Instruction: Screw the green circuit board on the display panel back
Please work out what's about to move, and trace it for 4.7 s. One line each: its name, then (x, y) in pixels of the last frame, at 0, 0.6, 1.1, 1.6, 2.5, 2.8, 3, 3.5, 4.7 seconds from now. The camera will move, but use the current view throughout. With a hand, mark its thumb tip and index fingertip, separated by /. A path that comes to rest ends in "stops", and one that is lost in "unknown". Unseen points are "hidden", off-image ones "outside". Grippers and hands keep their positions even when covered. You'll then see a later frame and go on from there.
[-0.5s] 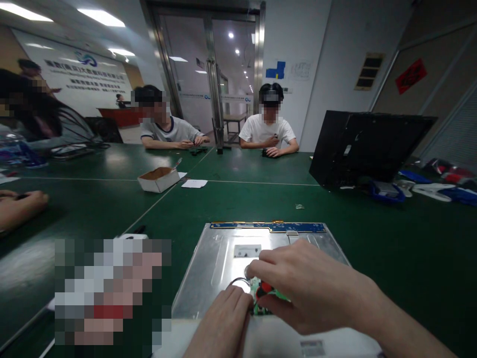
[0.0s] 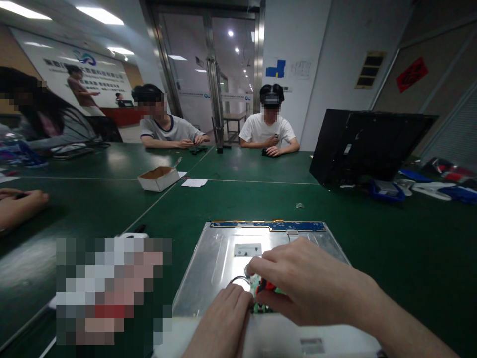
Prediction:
right hand: (263, 296)/(262, 287) (263, 291)/(263, 285) (265, 291)/(261, 287) (266, 292)/(262, 288) (269, 295)/(264, 290) (268, 299)/(264, 291) (273, 304)/(264, 291) (271, 301)/(263, 290) (270, 298)/(264, 292)

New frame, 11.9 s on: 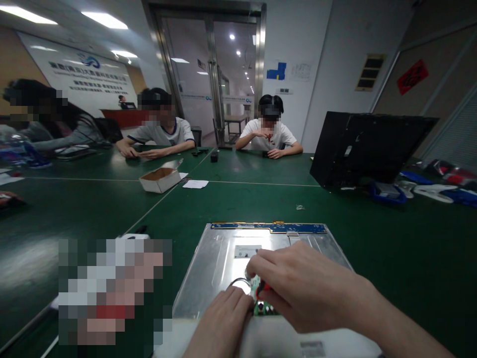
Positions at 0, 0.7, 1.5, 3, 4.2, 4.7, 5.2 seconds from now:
right hand: (266, 293)/(260, 287) (259, 299)/(263, 292) (243, 298)/(258, 290) (256, 299)/(264, 286) (266, 298)/(261, 290) stops

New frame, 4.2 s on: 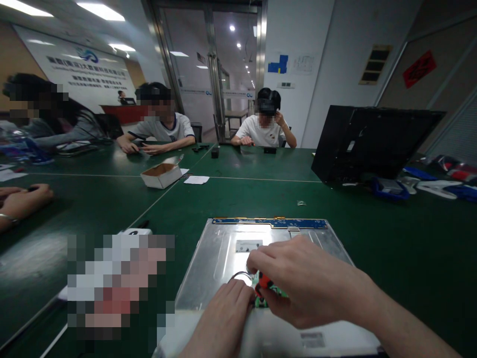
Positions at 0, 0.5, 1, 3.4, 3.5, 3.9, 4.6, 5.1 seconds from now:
red and black screwdriver: (264, 282) (263, 282) (263, 283) hidden hidden hidden (258, 274) (260, 269)

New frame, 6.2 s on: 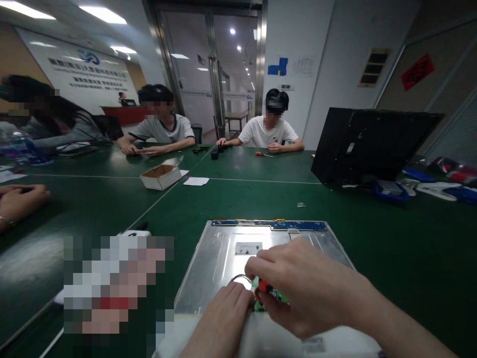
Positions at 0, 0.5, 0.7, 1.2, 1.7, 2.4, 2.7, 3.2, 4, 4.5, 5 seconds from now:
left hand: (243, 311)/(254, 306) (243, 310)/(255, 308) (243, 313)/(253, 309) (247, 304)/(254, 307) (248, 301)/(253, 307) (246, 301)/(252, 307) (245, 302)/(253, 307) (243, 302)/(253, 305) (248, 301)/(253, 306) (245, 303)/(254, 307) (243, 308)/(255, 304)

